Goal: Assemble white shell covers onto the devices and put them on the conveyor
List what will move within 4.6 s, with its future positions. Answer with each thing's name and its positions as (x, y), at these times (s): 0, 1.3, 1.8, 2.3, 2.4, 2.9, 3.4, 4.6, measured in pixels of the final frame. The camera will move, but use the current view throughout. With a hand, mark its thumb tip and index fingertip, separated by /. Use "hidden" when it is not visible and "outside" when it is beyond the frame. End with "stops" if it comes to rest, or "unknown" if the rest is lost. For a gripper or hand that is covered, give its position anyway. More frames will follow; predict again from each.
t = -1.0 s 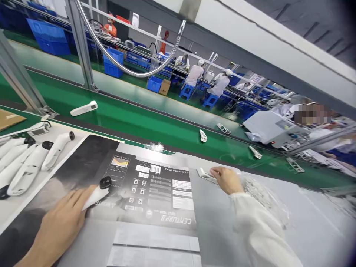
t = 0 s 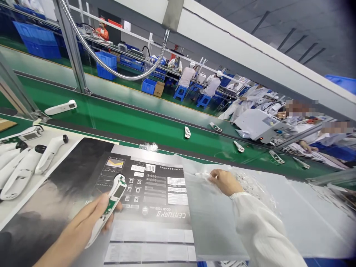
white thermometer body: (108, 208) (136, 194) (130, 180) (122, 128) (122, 130) (115, 118) (78, 110) (78, 110)
white thermometer body: (187, 132) (187, 132) (187, 132) (187, 132) (187, 132) (157, 122) (145, 154) (120, 158)
white shell cover: (205, 176) (141, 191) (132, 179) (122, 127) (123, 129) (115, 118) (107, 115) (107, 115)
left hand: (111, 194)/(119, 209) (142, 201)/(138, 193) (138, 182)/(139, 177) (125, 123)/(133, 137) (129, 123)/(130, 133) (117, 125)/(114, 124) (144, 158)/(144, 165) (126, 163)/(127, 167)
right hand: (208, 177)/(211, 179) (157, 175)/(146, 182) (152, 176)/(142, 176) (171, 157)/(167, 157) (169, 150)/(166, 151) (155, 126)/(159, 124) (158, 148)/(155, 147) (155, 148)/(155, 153)

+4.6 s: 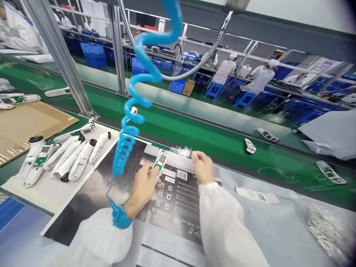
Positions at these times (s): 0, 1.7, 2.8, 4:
white thermometer body: (159, 164) (153, 199) (211, 215) (140, 118)
white shell cover: (257, 195) (261, 188) (189, 193) (140, 119)
left hand: (161, 167)/(160, 171) (143, 182)/(145, 194) (182, 207)/(184, 192) (142, 123)/(139, 122)
right hand: (191, 155)/(190, 161) (283, 192)/(285, 197) (208, 182)/(190, 185) (214, 162)/(213, 162)

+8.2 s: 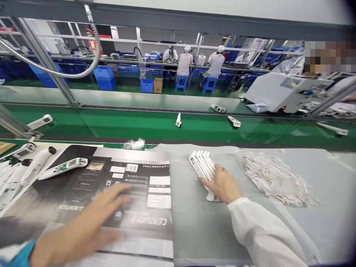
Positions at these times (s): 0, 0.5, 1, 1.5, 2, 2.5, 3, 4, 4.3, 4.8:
white thermometer body: (179, 119) (179, 119) (150, 130) (125, 171) (104, 169) (84, 197) (85, 196) (105, 195) (120, 199) (101, 197)
stack of white shell covers: (205, 171) (173, 168) stops
white shell cover: hidden hidden hidden hidden hidden (178, 163) (132, 170) (86, 201) (106, 204) (88, 200)
right hand: (204, 177)/(214, 170) (177, 134)/(182, 130) (142, 126)/(144, 126) (111, 161)/(111, 160) (134, 142)/(134, 144) (185, 162)/(188, 163) (146, 179)/(150, 179) (102, 196)/(112, 185) (134, 172)/(119, 181) (113, 187)/(108, 191)

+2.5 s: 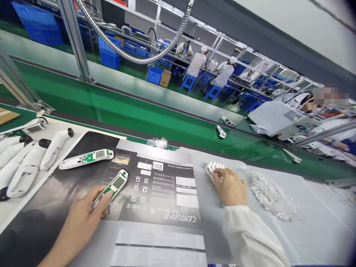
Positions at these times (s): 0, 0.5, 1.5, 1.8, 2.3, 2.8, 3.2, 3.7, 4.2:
white thermometer body: (110, 191) (122, 196) (150, 202) (162, 207) (150, 208) (130, 168) (116, 116) (48, 91) (48, 91)
white shell cover: (211, 174) (194, 190) (151, 217) (164, 221) (148, 216) (130, 168) (116, 115) (48, 91) (48, 91)
clump of clear film scraps: (158, 142) (158, 142) (158, 142) (158, 142) (158, 142) (158, 142) (158, 142) (154, 143) (171, 122)
left hand: (111, 193)/(109, 191) (133, 200)/(128, 208) (152, 206)/(154, 191) (161, 220)/(157, 197) (157, 207)/(154, 186) (130, 164)/(129, 164) (126, 118)/(123, 117) outside/(136, 237) unknown
right hand: (211, 171)/(211, 172) (193, 188)/(190, 187) (156, 202)/(154, 187) (178, 178)/(161, 185) (162, 192)/(150, 194) (164, 195)/(161, 190) (172, 168)/(169, 165) (159, 145)/(159, 147) (164, 123)/(164, 125)

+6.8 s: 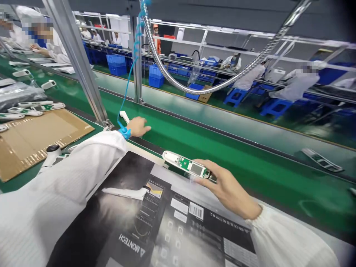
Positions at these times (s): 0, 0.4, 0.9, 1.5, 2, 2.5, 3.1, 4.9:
white thermometer body: (188, 166) (189, 253) (159, 231) outside outside outside outside (137, 137)
white shell cover: hidden hidden hidden outside outside outside outside (137, 137)
left hand: (163, 130)/(158, 131) (179, 226)/(181, 223) (162, 213)/(160, 216) (169, 253)/(163, 257) outside/(177, 252) (159, 236)/(164, 216) outside/(197, 260) unknown
right hand: (194, 176)/(190, 163) (201, 224)/(199, 214) (199, 178)/(201, 182) outside outside outside outside/(205, 246) (163, 234)/(163, 224)

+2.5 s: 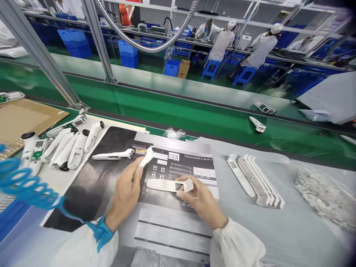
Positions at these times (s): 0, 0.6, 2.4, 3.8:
white thermometer body: (113, 155) (113, 155) hidden (137, 159)
white thermometer body: (145, 159) (175, 176) (109, 99) (109, 99)
white shell cover: (169, 185) (176, 174) (109, 99) (109, 99)
left hand: (144, 168)/(148, 159) (168, 189)/(173, 177) unknown
right hand: (178, 192)/(178, 181) (190, 169)/(177, 168) (146, 165)/(146, 162) (236, 162)/(237, 165)

